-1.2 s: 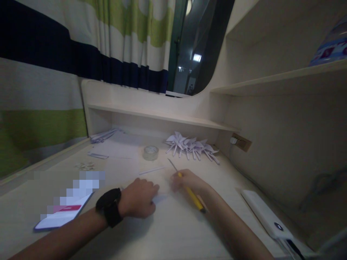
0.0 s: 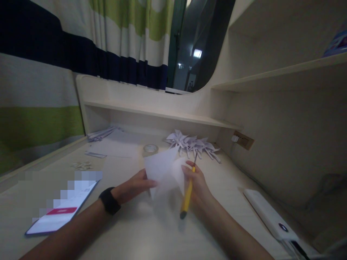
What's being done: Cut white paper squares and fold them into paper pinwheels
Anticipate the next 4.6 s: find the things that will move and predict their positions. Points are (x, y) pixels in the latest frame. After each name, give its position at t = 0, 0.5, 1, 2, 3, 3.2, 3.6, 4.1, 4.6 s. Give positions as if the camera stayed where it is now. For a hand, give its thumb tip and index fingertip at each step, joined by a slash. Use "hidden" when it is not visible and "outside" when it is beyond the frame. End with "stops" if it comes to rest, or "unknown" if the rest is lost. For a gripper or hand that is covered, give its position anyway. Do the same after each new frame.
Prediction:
yellow utility knife: (189, 190) (196, 170) (209, 205) (209, 204) (164, 174) (164, 175) (182, 217) (207, 185) (188, 205)
creased white paper square: (165, 173) (159, 169) (158, 173) (158, 174) (158, 175) (158, 176) (160, 172) (158, 175) (156, 172)
left hand: (159, 184)/(168, 168) (154, 171)/(152, 176) (155, 171)/(153, 175) (154, 173)/(152, 178) (154, 172)/(154, 177) (155, 172)/(157, 174) (155, 172)/(159, 168) (153, 171)/(155, 177) (153, 169)/(154, 175)
right hand: (183, 167)/(188, 163) (186, 166)/(189, 160) (173, 187)/(170, 176) (177, 188)/(170, 173) (173, 188)/(169, 174) (168, 188)/(164, 178) (164, 182)/(162, 190) (177, 182)/(166, 172) (170, 178)/(167, 188)

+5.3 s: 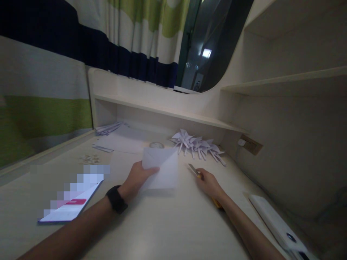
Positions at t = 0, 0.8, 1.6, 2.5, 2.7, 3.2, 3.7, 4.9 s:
creased white paper square: (161, 168) (159, 171) (155, 166) (152, 175) (153, 175) (152, 182) stops
small rolled paper pin: hidden hidden hidden hidden hidden (154, 167) (135, 168) (117, 155)
left hand: (160, 168)/(158, 162) (155, 171)/(157, 168) (148, 161)/(150, 159) (104, 156)/(105, 159) (128, 153)/(129, 154) (156, 163)/(156, 166) (128, 156)/(130, 155) (119, 157)/(113, 155)
right hand: (198, 177)/(195, 171) (195, 177)/(194, 176) (160, 162)/(163, 157) (161, 172)/(163, 163) (167, 171)/(165, 167) (153, 173)/(152, 167) (134, 168)/(135, 164) (120, 160)/(112, 159)

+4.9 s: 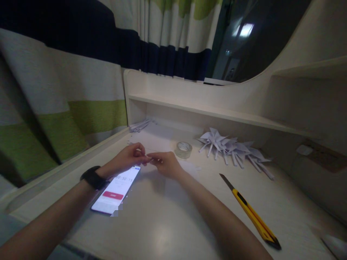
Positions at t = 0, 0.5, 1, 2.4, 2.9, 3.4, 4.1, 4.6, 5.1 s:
creased white paper square: (179, 181) (179, 181) (179, 181) (179, 181) (179, 181) (182, 182) (181, 180) (186, 199) (186, 200)
small rolled paper pin: (149, 157) (201, 181) (212, 190) hidden hidden hidden (207, 192) (201, 192) (200, 192)
left hand: (150, 159)/(145, 156) (205, 181)/(197, 177) (206, 186)/(201, 185) (199, 206)/(210, 197) (208, 213)/(204, 211) (209, 211)/(208, 211) (203, 195)/(203, 190) (205, 197)/(202, 191) (205, 198)/(204, 190)
right hand: (151, 161)/(144, 160) (202, 184)/(202, 181) (217, 192)/(215, 188) (214, 188)/(213, 185) (213, 187)/(212, 184) (214, 187)/(212, 185) (212, 189)/(209, 185) (207, 197)/(204, 196) (207, 196)/(204, 195)

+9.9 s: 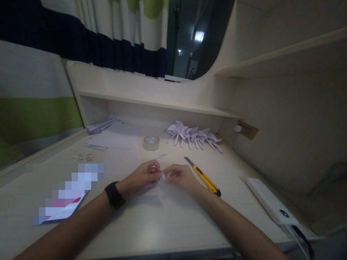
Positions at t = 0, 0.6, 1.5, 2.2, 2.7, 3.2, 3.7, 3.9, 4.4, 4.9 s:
creased white paper square: (156, 185) (156, 183) (153, 187) (158, 192) (154, 192) (151, 192) stops
small rolled paper pin: (163, 175) (165, 173) hidden hidden hidden hidden (160, 180) stops
left hand: (164, 174)/(158, 172) (164, 170)/(160, 169) (161, 169)/(166, 161) (156, 171)/(153, 176) (158, 173)/(158, 171) (160, 176)/(158, 172) (159, 182)/(160, 178) (159, 182)/(161, 181) (159, 182)/(160, 180) (160, 183)/(161, 183)
right hand: (164, 181)/(163, 175) (165, 175)/(164, 175) (170, 190)/(168, 187) (174, 182)/(172, 178) (172, 183)/(171, 178) (168, 182)/(167, 180) (163, 185)/(163, 182) stops

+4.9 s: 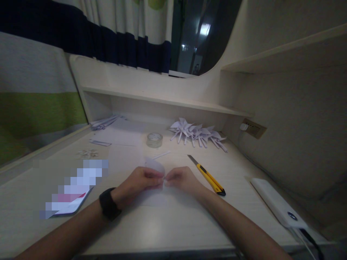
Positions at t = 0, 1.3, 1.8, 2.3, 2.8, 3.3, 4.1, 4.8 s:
creased white paper square: (155, 187) (155, 169) (154, 167) (153, 166) (153, 166) (155, 165) (157, 166) (160, 177)
left hand: (165, 181)/(165, 181) (163, 179)/(160, 177) (160, 178)/(159, 178) (159, 179)/(160, 179) (159, 178)/(159, 179) (160, 177)/(160, 179) (163, 180)/(163, 178) (154, 162)/(154, 160)

